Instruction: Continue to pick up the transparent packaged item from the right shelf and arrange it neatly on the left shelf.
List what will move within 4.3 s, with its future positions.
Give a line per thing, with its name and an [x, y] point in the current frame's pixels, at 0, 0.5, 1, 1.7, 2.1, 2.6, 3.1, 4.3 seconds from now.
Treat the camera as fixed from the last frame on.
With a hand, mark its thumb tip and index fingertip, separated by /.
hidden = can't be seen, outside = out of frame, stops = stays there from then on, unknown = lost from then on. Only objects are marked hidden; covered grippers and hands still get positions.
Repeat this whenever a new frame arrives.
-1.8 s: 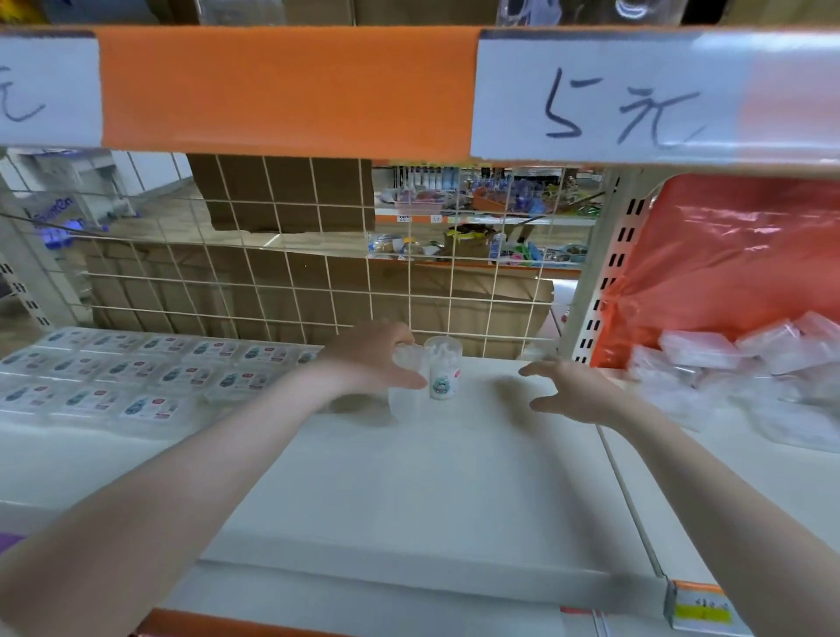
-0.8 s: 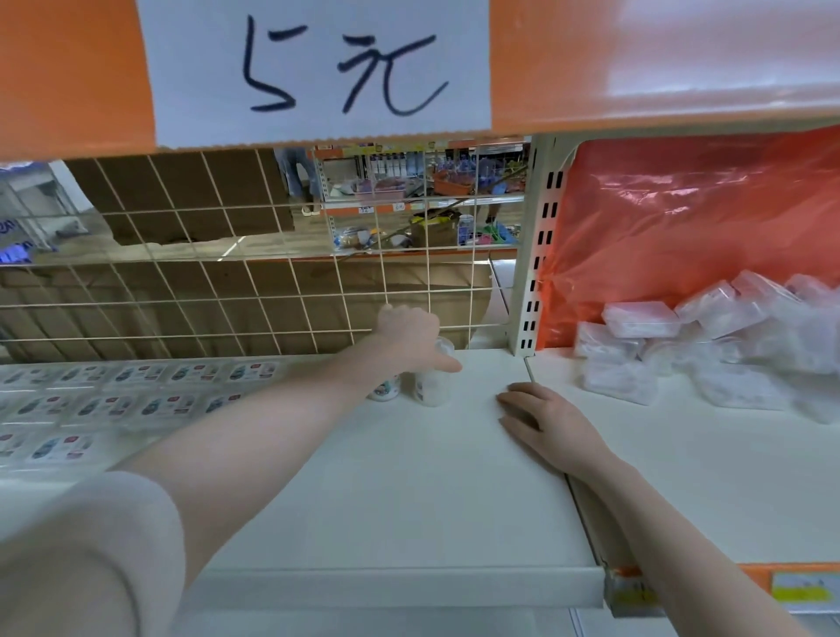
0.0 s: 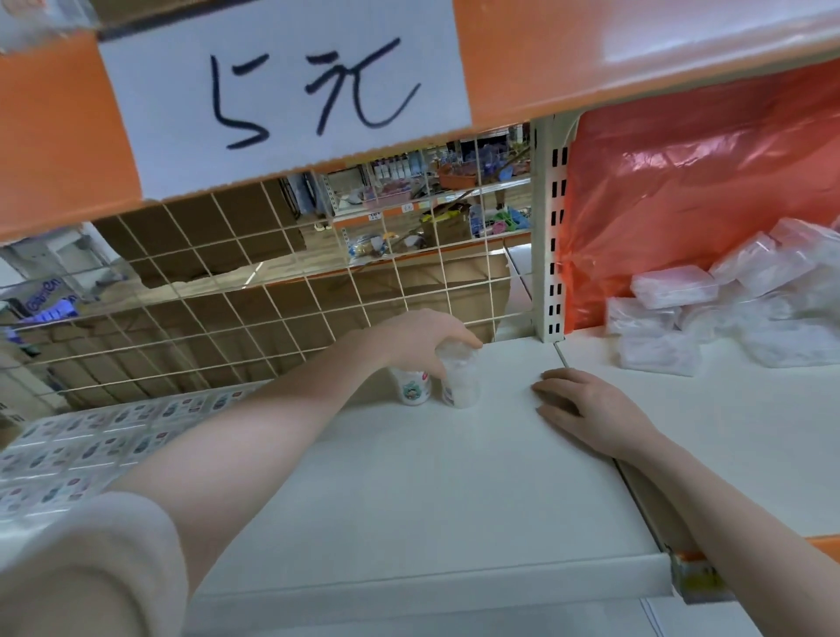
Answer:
clear round floss-pick tub: [458, 377] [450, 376] [450, 374] [448, 375] [447, 376] [446, 370] stops
left hand: [449, 370]/[481, 340] [444, 380]/[471, 336] [450, 366]/[456, 337] [451, 369]/[455, 336] [438, 369]/[465, 334] [447, 360]/[455, 327] [447, 355]/[454, 330] [660, 347]/[643, 308]
right hand: [540, 406]/[533, 384] [540, 404]/[533, 383] [540, 404]/[532, 385] [541, 405]/[532, 385] [540, 404]/[532, 384] [540, 404]/[532, 386] [562, 407]/[560, 393] outside/[834, 342]

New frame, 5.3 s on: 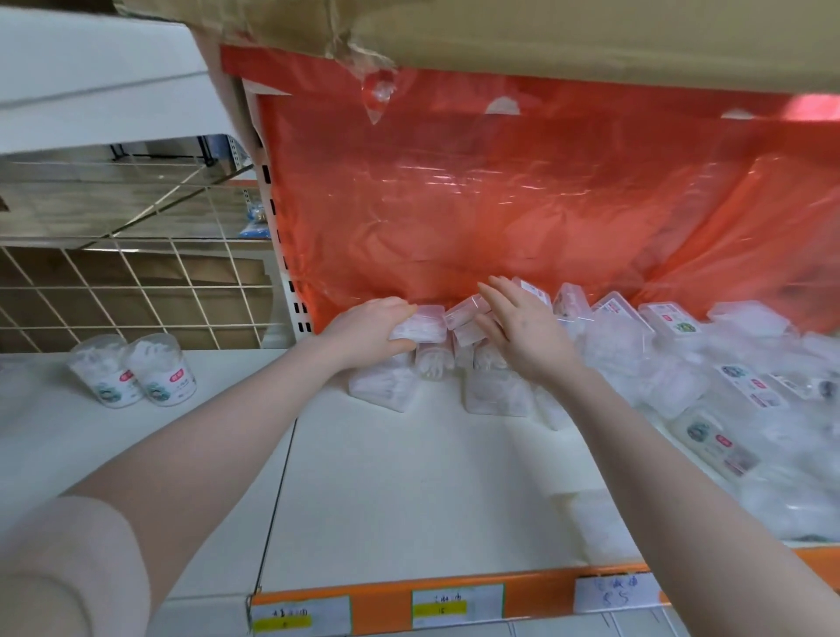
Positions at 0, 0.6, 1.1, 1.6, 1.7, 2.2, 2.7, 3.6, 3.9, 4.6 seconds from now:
clear rectangular floss-pick box: [417, 324] [412, 329] [412, 329] [398, 336] [397, 338] [388, 349] [387, 351] [176, 458] outside outside
clear rectangular floss-pick box: [467, 313] [464, 323] [462, 324] [461, 329] [459, 332] [459, 343] [449, 353] [299, 438] [87, 519] outside
clear rectangular floss-pick box: [472, 332] hidden hidden hidden hidden [481, 380] [453, 401] [453, 401] [453, 401] hidden
left hand: [415, 339]/[418, 301] [413, 340]/[407, 310] [417, 343]/[399, 319] [402, 358]/[386, 329] [401, 360]/[386, 329] [391, 371]/[380, 337] [389, 372]/[384, 331] [172, 490]/[170, 411] outside outside
right hand: [478, 312]/[483, 283] [465, 336]/[470, 314] [463, 341]/[468, 312] [463, 349]/[463, 307] [454, 356]/[458, 301] [453, 378]/[445, 317] [462, 369]/[459, 326] [295, 472]/[301, 402] [56, 574]/[82, 479] outside

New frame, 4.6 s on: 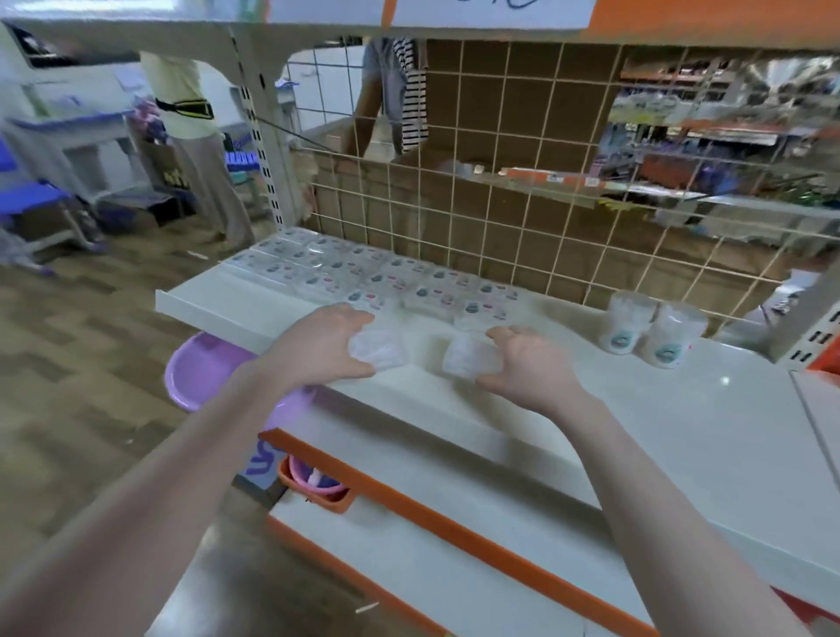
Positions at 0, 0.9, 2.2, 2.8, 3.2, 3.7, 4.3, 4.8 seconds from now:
clear rectangular floss-pick box: [377, 348] [327, 323] [326, 321] [318, 324] [308, 325] [314, 329] stops
clear rectangular floss-pick box: [471, 356] [409, 336] [427, 354] [412, 354] [423, 353] [423, 359] [417, 360] [417, 351]
left hand: [373, 365]/[374, 310] [322, 335]/[337, 288] [320, 336]/[334, 293] [310, 339]/[324, 295] [301, 342]/[311, 298] [309, 346]/[319, 302] [304, 348]/[314, 304] [308, 346]/[321, 299]
right hand: [475, 370]/[486, 329] [402, 350]/[420, 324] [428, 379]/[453, 329] [433, 375]/[385, 326] [430, 377]/[403, 326] [390, 369]/[438, 335] [400, 370]/[425, 328] [412, 365]/[423, 330]

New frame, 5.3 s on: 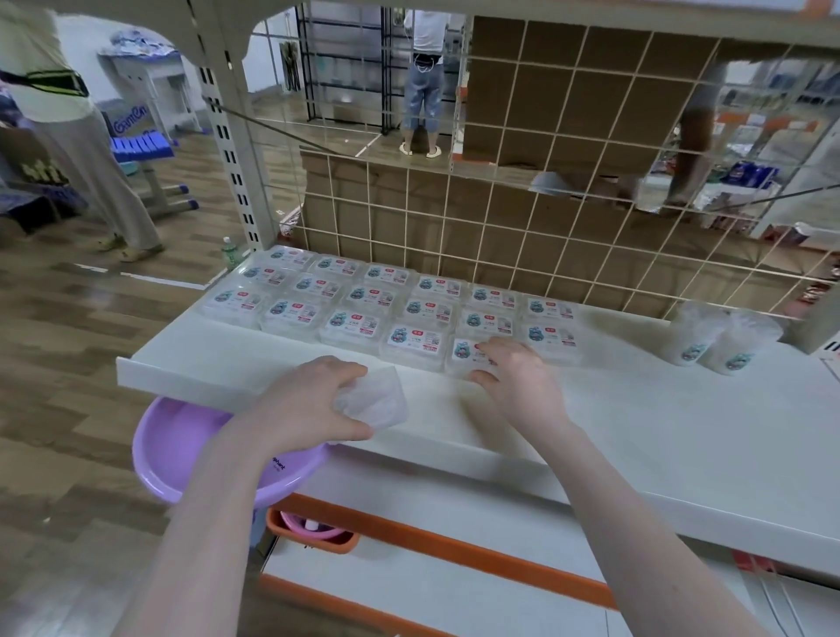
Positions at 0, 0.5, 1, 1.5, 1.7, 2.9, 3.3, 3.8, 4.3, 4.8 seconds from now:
clear rectangular floss-pick box: [371, 399] [382, 405] [528, 420] [610, 445] [610, 441] [608, 412] [591, 415] [597, 422] [607, 415] [608, 426]
left hand: [374, 423]/[371, 356] [383, 429]/[395, 361] [528, 444]/[526, 375] [610, 464]/[591, 394] [607, 460]/[588, 395] [608, 412]/[595, 379] [597, 429]/[559, 397] [568, 443]/[616, 383] [620, 448]/[581, 374] [601, 442]/[615, 391]
right hand: [474, 367]/[479, 342] [524, 398]/[526, 383] [642, 427]/[643, 411] [691, 432]/[681, 418] stops

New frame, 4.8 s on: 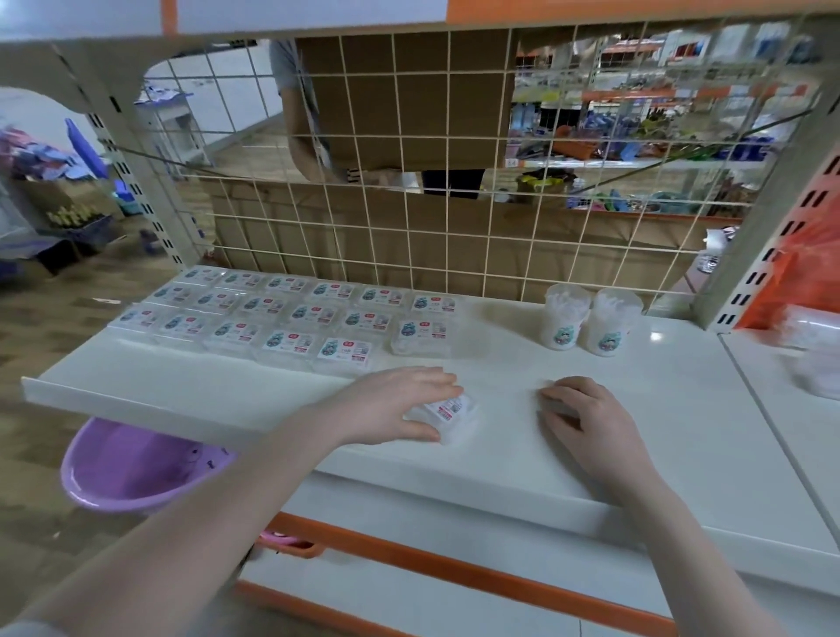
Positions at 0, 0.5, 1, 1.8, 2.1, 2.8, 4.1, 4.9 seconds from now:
clear rectangular floss-pick box: [441, 412] [421, 381] [408, 369] stops
clear rectangular floss-pick box: hidden hidden hidden outside outside outside outside [832, 416]
left hand: [442, 429]/[464, 379] [435, 396]/[432, 353] [430, 383]/[418, 344] [427, 383]/[427, 344] [490, 406]/[494, 363] outside outside outside
right hand: [547, 415]/[542, 398] [545, 411]/[543, 399] [541, 402]/[538, 394] [566, 442]/[575, 434] [653, 509]/[681, 495] outside outside outside

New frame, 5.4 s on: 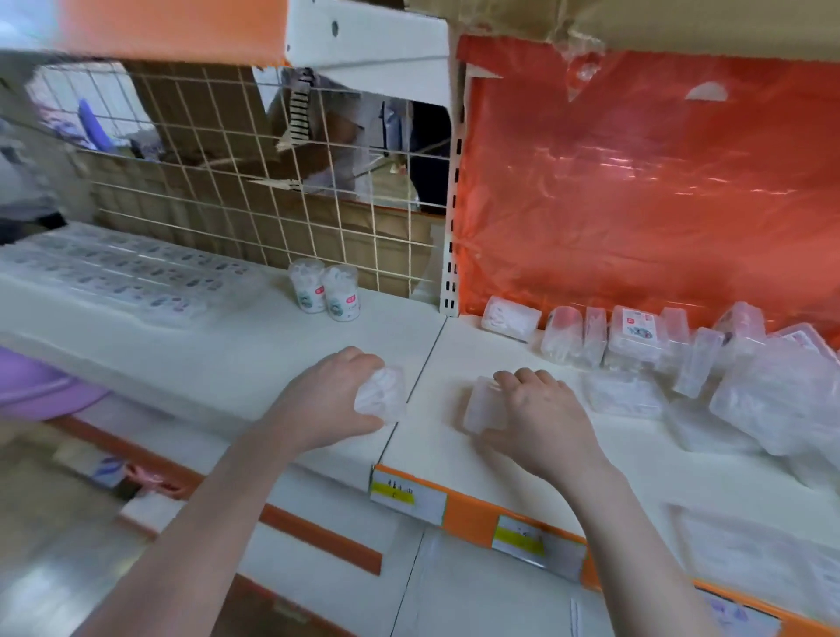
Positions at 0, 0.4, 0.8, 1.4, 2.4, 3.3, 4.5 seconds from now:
clear rectangular floss-pick box: [379, 394] [206, 405] outside outside outside outside outside
clear rectangular floss-pick box: [487, 407] [325, 401] [117, 379] [22, 290] outside outside outside
left hand: [384, 415]/[386, 361] [202, 432]/[207, 374] outside outside outside outside outside
right hand: [479, 414]/[488, 375] [305, 415]/[327, 368] [92, 392]/[124, 339] [6, 303]/[26, 256] outside outside/[6, 278] outside

